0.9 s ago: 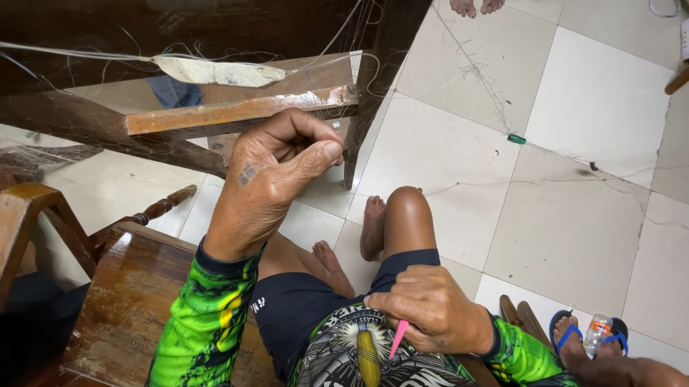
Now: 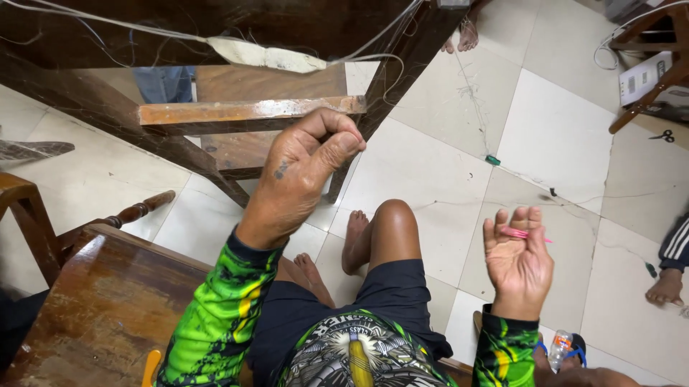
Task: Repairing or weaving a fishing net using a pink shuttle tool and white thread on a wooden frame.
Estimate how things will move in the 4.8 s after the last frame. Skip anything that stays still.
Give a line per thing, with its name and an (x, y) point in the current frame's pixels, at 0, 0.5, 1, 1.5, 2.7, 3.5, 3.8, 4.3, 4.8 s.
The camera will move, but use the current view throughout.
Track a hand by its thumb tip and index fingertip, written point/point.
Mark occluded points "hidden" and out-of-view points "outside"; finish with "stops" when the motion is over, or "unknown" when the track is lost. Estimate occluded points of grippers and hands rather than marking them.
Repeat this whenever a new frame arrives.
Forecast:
pink netting shuttle: (521, 233) (499, 246) (370, 284) (351, 41) (381, 136) (321, 161) (345, 156) (352, 148) (341, 148)
left hand: (355, 136)/(359, 144) (366, 142)/(369, 147) (363, 140)/(368, 141) (363, 153)/(368, 156) (374, 153)/(373, 158) (363, 155)/(357, 156) (365, 141)/(364, 150) (362, 146)/(358, 154) (349, 142)/(348, 155)
right hand: (536, 222)/(531, 209) (532, 220)/(539, 203) (402, 257)/(388, 260) outside/(418, 52) (407, 106)/(410, 112) (368, 161)/(321, 134) (339, 151)/(333, 152) (341, 182)/(330, 178) (366, 136)/(327, 127)

